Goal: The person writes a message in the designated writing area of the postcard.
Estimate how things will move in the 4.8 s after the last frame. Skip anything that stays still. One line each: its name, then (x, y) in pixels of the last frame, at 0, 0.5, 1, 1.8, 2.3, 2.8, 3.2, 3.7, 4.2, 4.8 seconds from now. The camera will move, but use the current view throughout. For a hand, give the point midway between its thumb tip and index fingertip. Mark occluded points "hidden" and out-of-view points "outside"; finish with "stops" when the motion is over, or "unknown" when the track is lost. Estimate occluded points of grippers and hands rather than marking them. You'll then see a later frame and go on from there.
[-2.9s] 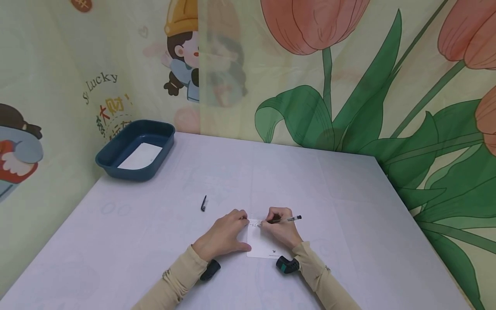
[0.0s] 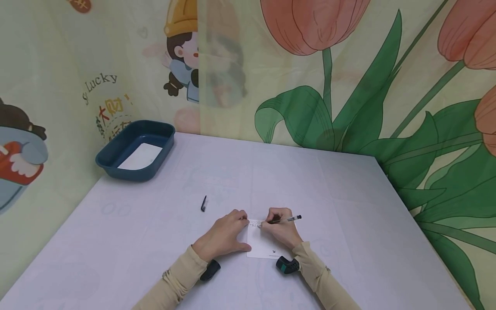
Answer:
black and clear gel pen: (281, 221) (282, 221) (284, 219) (288, 216) (290, 217) (293, 219) (292, 219) (292, 219) (291, 220) (286, 218)
pen cap with black clip: (204, 204) (204, 204) (204, 204) (204, 204) (205, 203) (206, 202) (206, 202) (210, 201) (231, 209) (245, 215)
left hand: (248, 239) (248, 239) (249, 240) (240, 224) (212, 207) (204, 210) (202, 208) (205, 208) (228, 213) (243, 218)
right hand: (265, 226) (266, 226) (266, 224) (269, 217) (270, 217) (272, 219) (272, 218) (272, 218) (270, 219) (264, 218)

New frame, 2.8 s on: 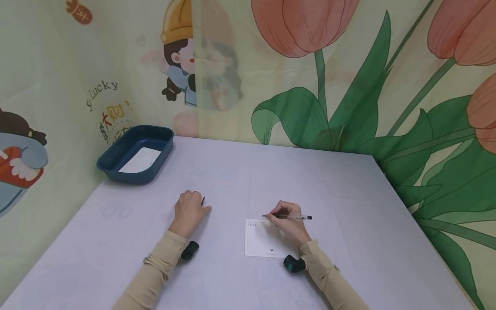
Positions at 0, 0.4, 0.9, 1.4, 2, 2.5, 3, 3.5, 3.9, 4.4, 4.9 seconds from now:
black and clear gel pen: (288, 217) (288, 217) (288, 217) (287, 218) (281, 216) (279, 217) (277, 218) (275, 219) (272, 216) (268, 213) (269, 212)
pen cap with black clip: (203, 202) (203, 202) (207, 202) (227, 208) (241, 214) (247, 216) (250, 218) (252, 220) (249, 217) stops
left hand: (202, 210) (200, 208) (203, 208) (224, 212) (239, 217) (246, 219) (249, 221) (250, 222) (248, 219) stops
right hand: (268, 217) (268, 217) (268, 217) (266, 218) (260, 217) (259, 217) (259, 219) (258, 220) (259, 215) (267, 213) (270, 212)

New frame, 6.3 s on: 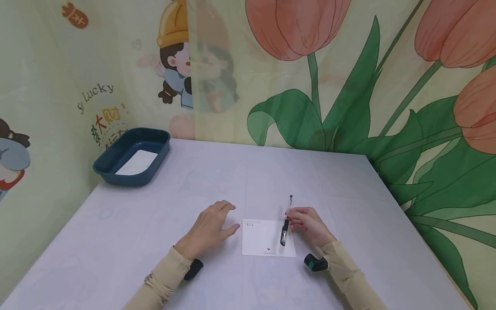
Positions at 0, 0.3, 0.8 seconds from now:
black and clear gel pen: (288, 219) (296, 224) (299, 226)
pen cap with black clip: (284, 237) (296, 242) (301, 245)
right hand: (285, 215) (293, 219) (295, 222)

